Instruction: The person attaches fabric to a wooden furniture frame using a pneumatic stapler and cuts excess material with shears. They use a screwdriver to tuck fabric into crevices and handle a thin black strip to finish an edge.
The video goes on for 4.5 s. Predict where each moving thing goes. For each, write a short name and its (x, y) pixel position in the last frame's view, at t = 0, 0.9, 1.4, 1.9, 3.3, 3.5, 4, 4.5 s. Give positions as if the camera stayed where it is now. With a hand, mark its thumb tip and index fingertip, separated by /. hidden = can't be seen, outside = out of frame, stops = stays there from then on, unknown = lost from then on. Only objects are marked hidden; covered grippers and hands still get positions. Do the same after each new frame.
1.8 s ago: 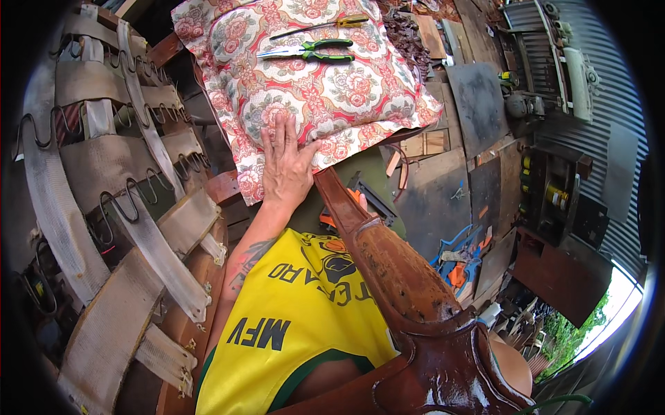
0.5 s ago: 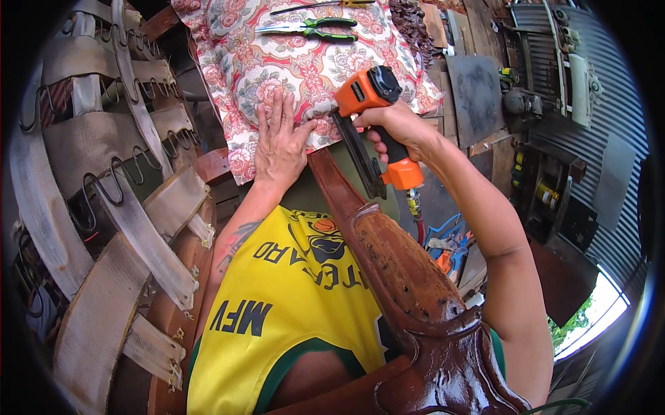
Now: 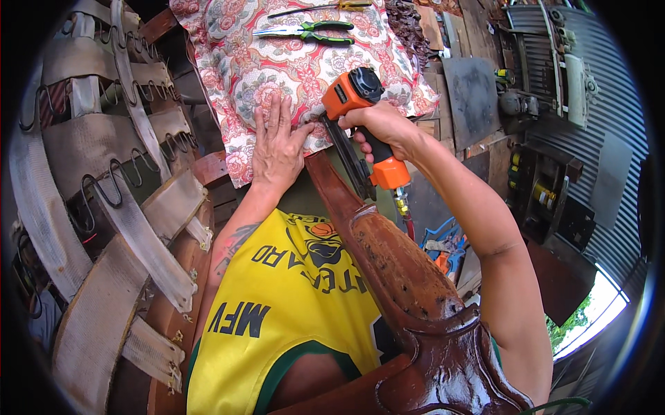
orange pneumatic stapler: (359, 119) (362, 123) (410, 155) (404, 166) (354, 179) (363, 183) (399, 178) (398, 183)
left hand: (300, 141)/(310, 125) (300, 139)/(310, 125) (297, 138)/(306, 126) (296, 139)/(296, 126) (298, 141)/(310, 126) (297, 142)/(308, 126) (298, 140)/(316, 126) (305, 144)/(308, 131)
right hand: (341, 124)/(345, 126) (340, 127)/(349, 130) (391, 157)/(394, 154) (384, 172)/(388, 169) (347, 200)/(352, 184) (356, 202)/(362, 187) (379, 190)/(385, 191) (377, 196)/(384, 197)

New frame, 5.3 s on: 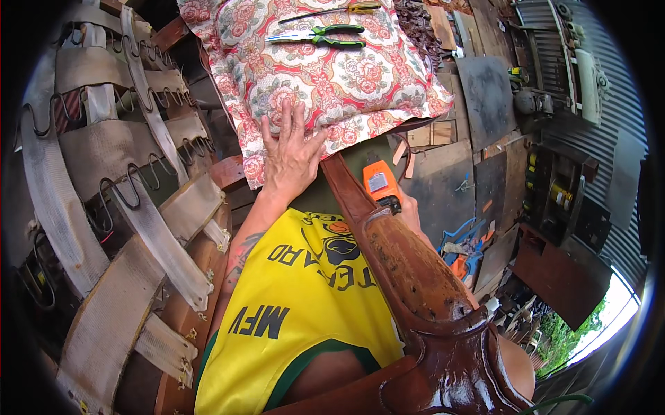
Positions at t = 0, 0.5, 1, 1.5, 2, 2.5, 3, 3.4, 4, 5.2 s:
orange pneumatic stapler: (381, 187) (347, 191) stops
yellow-handled screwdriver: (338, 10) (338, 10) (338, 10) (338, 10) (333, 11) outside (372, 142) (376, 135) (371, 128) (366, 137)
left hand: (322, 148)/(326, 136) (265, 135)/(260, 119) (275, 152)/(266, 136) (278, 156)/(280, 145) (278, 152)/(280, 144) (308, 152)/(310, 139) (320, 157)/(325, 139) stops
right hand: (375, 206)/(381, 183) (351, 217)/(346, 190) (384, 170)/(384, 158) (355, 50)/(349, 45) (340, 23)/(333, 11) (362, 2)/outside (385, 157)/(379, 149) (382, 142)/(369, 136) (377, 125)/(371, 130) (380, 141)/(369, 136)

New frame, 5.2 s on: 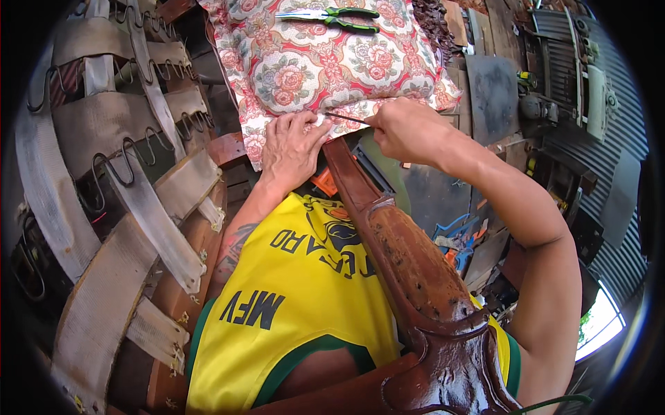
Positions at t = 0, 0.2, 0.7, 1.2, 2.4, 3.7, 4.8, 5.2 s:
yellow-handled screwdriver: (372, 123) (374, 125) (385, 135) (372, 135) (376, 139) (363, 143) (362, 144) (347, 70)
left hand: (322, 139)/(329, 125) (328, 131)/(330, 109) (347, 127)/(358, 117) (322, 134)/(316, 130) (321, 138)/(329, 118) (322, 137)/(328, 117) (318, 134)/(318, 115) (323, 126)/(324, 112)
right hand: (385, 129)/(374, 123) (383, 132)/(382, 130) (375, 125)/(369, 134) (374, 143)/(371, 149) (378, 139)/(369, 146) (369, 155)/(366, 149) (380, 169)/(371, 147) (367, 88)/(362, 72)

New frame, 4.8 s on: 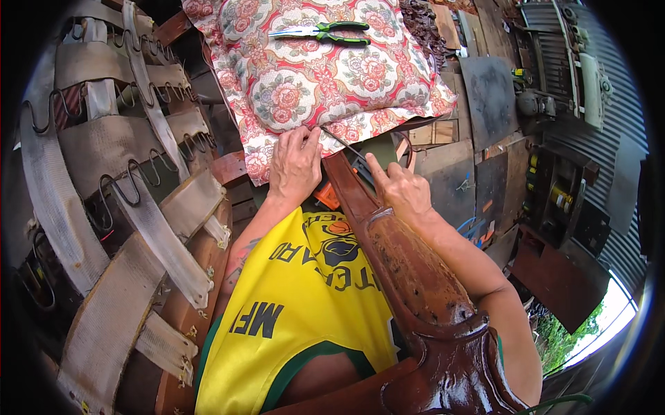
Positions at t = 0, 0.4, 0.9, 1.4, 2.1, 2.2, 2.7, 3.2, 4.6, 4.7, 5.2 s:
yellow-handled screwdriver: (362, 157) (342, 84) (311, 44) (310, 57) stops
green-handled long-nose pliers: (322, 33) (322, 33) (322, 33) (367, 37) (356, 154) (358, 153) (361, 145) (359, 146) (361, 156) (363, 160) (332, 13)
left hand: (318, 149)/(317, 130) (322, 140)/(323, 127) (322, 134)/(321, 130) (312, 147)/(330, 129) (314, 148)/(318, 132) (314, 148)/(318, 132) (313, 147)/(317, 132) (312, 146)/(316, 128) (311, 147)/(316, 129) (311, 146)/(316, 128) (318, 143)/(318, 130)
right hand: (381, 180)/(371, 159) (363, 100)/(357, 85) (332, 38)/(332, 27) (359, 59)/(370, 70) (359, 175)/(372, 177) (362, 172)/(375, 169) (376, 166)/(379, 159) (370, 163)/(377, 160) (371, 147)/(386, 172) (380, 152)/(391, 177) (321, 38)/(348, 34)

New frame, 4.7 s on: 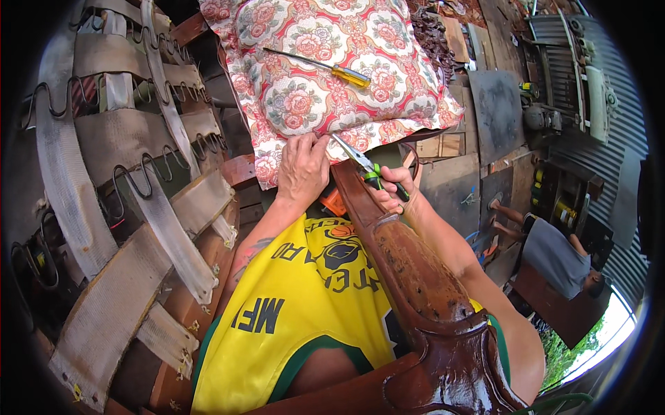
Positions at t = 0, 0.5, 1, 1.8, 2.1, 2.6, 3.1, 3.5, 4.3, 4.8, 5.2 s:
green-handled long-nose pliers: (371, 169) (345, 24) (329, 25) stops
right hand: (387, 162)/(398, 187) (334, 47)/(360, 45) (349, 51)/(350, 43) (351, 147)/(343, 132) (352, 145)/(339, 133) (354, 146)/(339, 136) (359, 149)/(339, 138) (370, 139)/(359, 132) (352, 143)/(337, 135) (355, 139)/(345, 131) (371, 213)/(373, 182)

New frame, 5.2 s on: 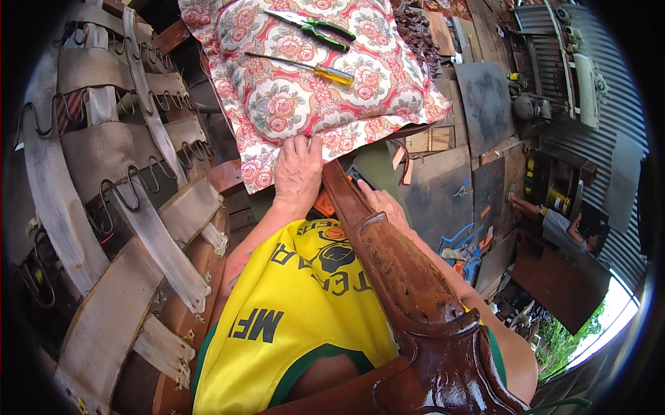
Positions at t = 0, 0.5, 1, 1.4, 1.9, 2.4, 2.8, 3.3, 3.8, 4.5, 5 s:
orange pneumatic stapler: (347, 199) (355, 199) (429, 168) (362, 127) (353, 126) (351, 124) (345, 128) (345, 122) (370, 129) (402, 186) (371, 194)
right hand: (361, 212)/(362, 181) (349, 217)/(353, 182) (426, 179)/(425, 179) (353, 135)/(357, 141) (338, 131)/(346, 134) (332, 128)/(345, 134) (322, 133)/(339, 141) (325, 132)/(334, 137) (349, 136)/(360, 144) (388, 206)/(395, 203) (368, 214)/(373, 186)

